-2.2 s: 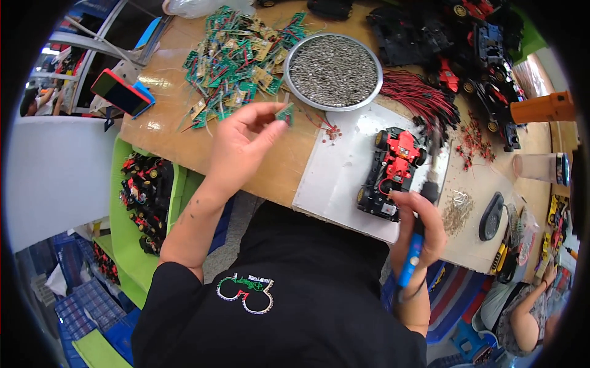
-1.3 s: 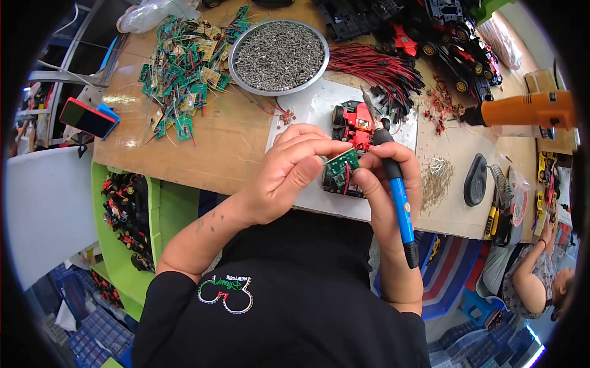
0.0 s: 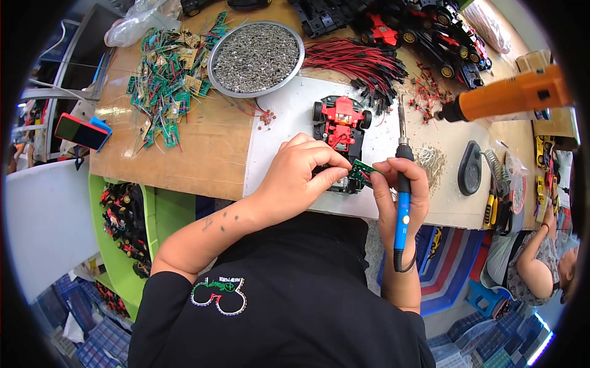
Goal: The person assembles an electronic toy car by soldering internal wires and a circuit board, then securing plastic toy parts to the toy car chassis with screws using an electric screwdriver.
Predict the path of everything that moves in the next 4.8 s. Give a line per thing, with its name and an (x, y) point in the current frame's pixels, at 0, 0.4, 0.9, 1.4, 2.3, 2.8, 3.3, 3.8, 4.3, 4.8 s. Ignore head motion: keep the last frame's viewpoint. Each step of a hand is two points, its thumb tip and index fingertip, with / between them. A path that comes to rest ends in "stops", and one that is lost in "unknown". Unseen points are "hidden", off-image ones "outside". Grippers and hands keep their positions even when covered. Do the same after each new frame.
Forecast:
blue soldering iron: (404, 184) (398, 181) (401, 224) (402, 220) (403, 170) (402, 172) (403, 219) (399, 220) (403, 161) (393, 155)
green and tan circuit board with wires: (362, 173) (359, 169) (361, 157) (359, 156) (362, 156) (362, 157) (364, 149) (362, 149) (363, 148) (354, 158)
left hand: (341, 175)/(341, 167) (342, 175)/(340, 167) (343, 161)/(341, 161) (345, 161)/(341, 162) (340, 159)/(342, 151) (340, 156)/(341, 153) (345, 148)/(345, 147) (345, 148)/(344, 148) (346, 151)/(344, 148) (357, 174)/(363, 160)
right hand: (374, 174)/(389, 159) (367, 173)/(381, 153) (381, 219)/(400, 203) (381, 216)/(400, 199) (372, 162)/(391, 137) (371, 163)/(389, 137) (380, 211)/(400, 193) (378, 209)/(395, 196) (366, 162)/(402, 124) (366, 169)/(375, 121)

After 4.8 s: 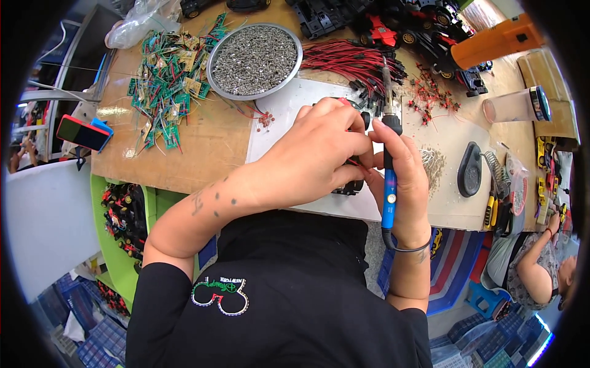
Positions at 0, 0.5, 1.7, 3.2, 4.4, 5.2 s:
blue soldering iron: (391, 156) (376, 182) (375, 175) (398, 216) (388, 213) (377, 197)
green and tan circuit board with wires: (352, 159) (341, 170) (329, 182) (333, 184) (328, 180) (328, 181)
left hand: (354, 175)/(361, 162) (346, 145)/(344, 137) (332, 160)/(329, 155) (333, 160)/(328, 155) (326, 156)/(319, 157) (325, 157)/(321, 157)
right hand: (364, 170)/(373, 123) (335, 189)/(361, 152) (358, 169)/(359, 146) (378, 203)/(392, 190) (366, 199)/(377, 186) (340, 205)/(358, 172)

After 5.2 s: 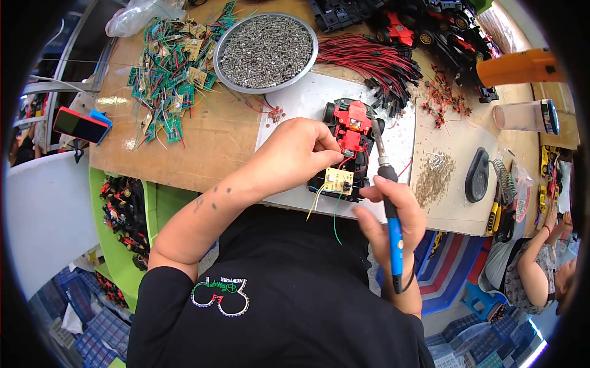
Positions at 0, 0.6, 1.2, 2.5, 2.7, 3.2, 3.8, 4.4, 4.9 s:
blue soldering iron: (391, 202) (354, 195) (403, 184) (417, 191) (417, 191) (414, 192) (412, 191) (410, 189) (417, 197)
green and tan circuit board with wires: (338, 181) (330, 178) (342, 160) (335, 168) (334, 168) (331, 164) stops
left hand: (336, 156)/(332, 156) (319, 179)/(329, 171) (345, 127)/(345, 124) (345, 135)/(336, 135) (343, 135)/(334, 135) (341, 130)/(334, 128) (343, 130)/(337, 130) (342, 127)/(335, 128) (342, 123)/(335, 123)
right hand: (352, 208)/(373, 177) (337, 190)/(335, 175) (368, 182)/(391, 156) (397, 178)/(410, 167) (398, 179)/(410, 169) (391, 179)/(405, 166) unknown

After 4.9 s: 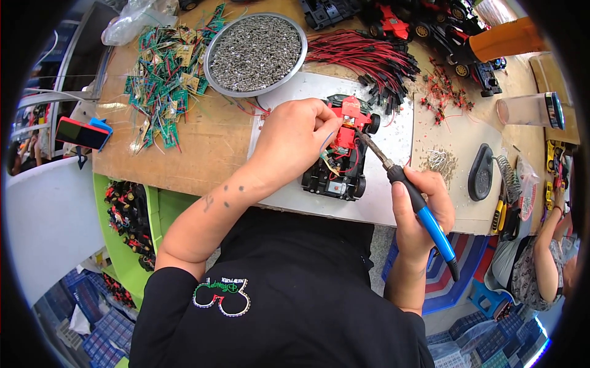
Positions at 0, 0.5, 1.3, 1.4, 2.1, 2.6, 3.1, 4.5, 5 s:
blue soldering iron: (414, 198) (413, 240) (398, 257) (396, 256) (405, 254) (410, 250) (407, 246) (393, 194) (391, 189)
green and tan circuit board with wires: (329, 163) (320, 170) (319, 172) (319, 171) (333, 174) (329, 173) (327, 171) (315, 162) (315, 162)
left hand: (336, 122)/(330, 122) (325, 193)/(333, 185) (324, 196)/(326, 196) (324, 195)/(326, 195) (323, 195)/(328, 191) (327, 194)/(337, 184) (324, 197)/(332, 183) (304, 170)/(306, 163) (257, 127)/(253, 127)
right hand: (392, 184)/(407, 172) (394, 228)/(409, 216) (377, 245)/(390, 236) (377, 244)/(388, 234) (385, 241)/(399, 231) (391, 236)/(403, 225) (387, 233)/(399, 222) (361, 201)/(381, 179) (362, 185)/(379, 166)

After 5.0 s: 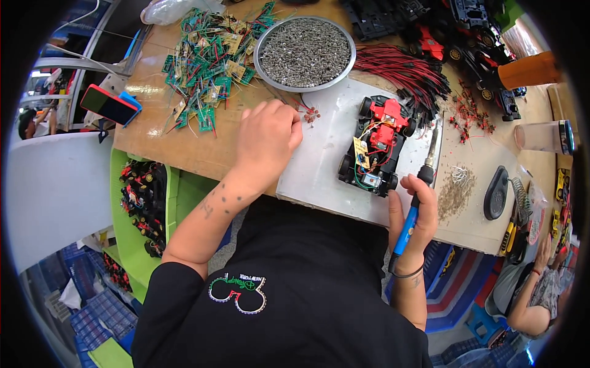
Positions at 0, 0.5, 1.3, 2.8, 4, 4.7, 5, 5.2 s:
blue soldering iron: (418, 198) (408, 194) (396, 187) (411, 255) (421, 253) (421, 244) (423, 238) (419, 235)
left hand: (296, 125)/(292, 124) (292, 132)/(287, 130) (352, 183)/(355, 176) (359, 184)/(360, 184) (355, 186)/(367, 182) (355, 190)/(362, 185) (325, 168)/(331, 161) (270, 113)/(271, 102)
right hand: (391, 191)/(410, 174) (380, 189)/(391, 179) (367, 182)/(378, 167) (394, 247)/(408, 236) (406, 244)/(419, 232) (407, 240)/(421, 225) (408, 234)/(422, 217) (405, 230)/(419, 215)

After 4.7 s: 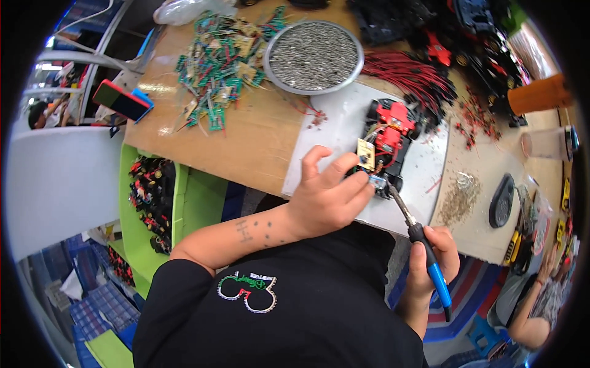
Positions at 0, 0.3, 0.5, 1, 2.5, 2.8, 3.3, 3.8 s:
blue soldering iron: (425, 250) (426, 244) (423, 241) (428, 244) (424, 246) (424, 246) (507, 275) (526, 280)
left hand: (360, 193)/(368, 189) (331, 170)/(337, 163) (280, 115)/(281, 103) (293, 137)/(292, 133) (355, 199)/(364, 190) (355, 197)/(369, 188) (346, 192)/(351, 186) (348, 161)/(361, 145)
right hand: (411, 245)/(426, 230) (411, 239)/(426, 223) (409, 235)/(423, 220) (414, 235)/(426, 222) (406, 232)/(416, 221) (407, 234)/(417, 222) (508, 259)/(513, 253) (533, 265)/(533, 260)

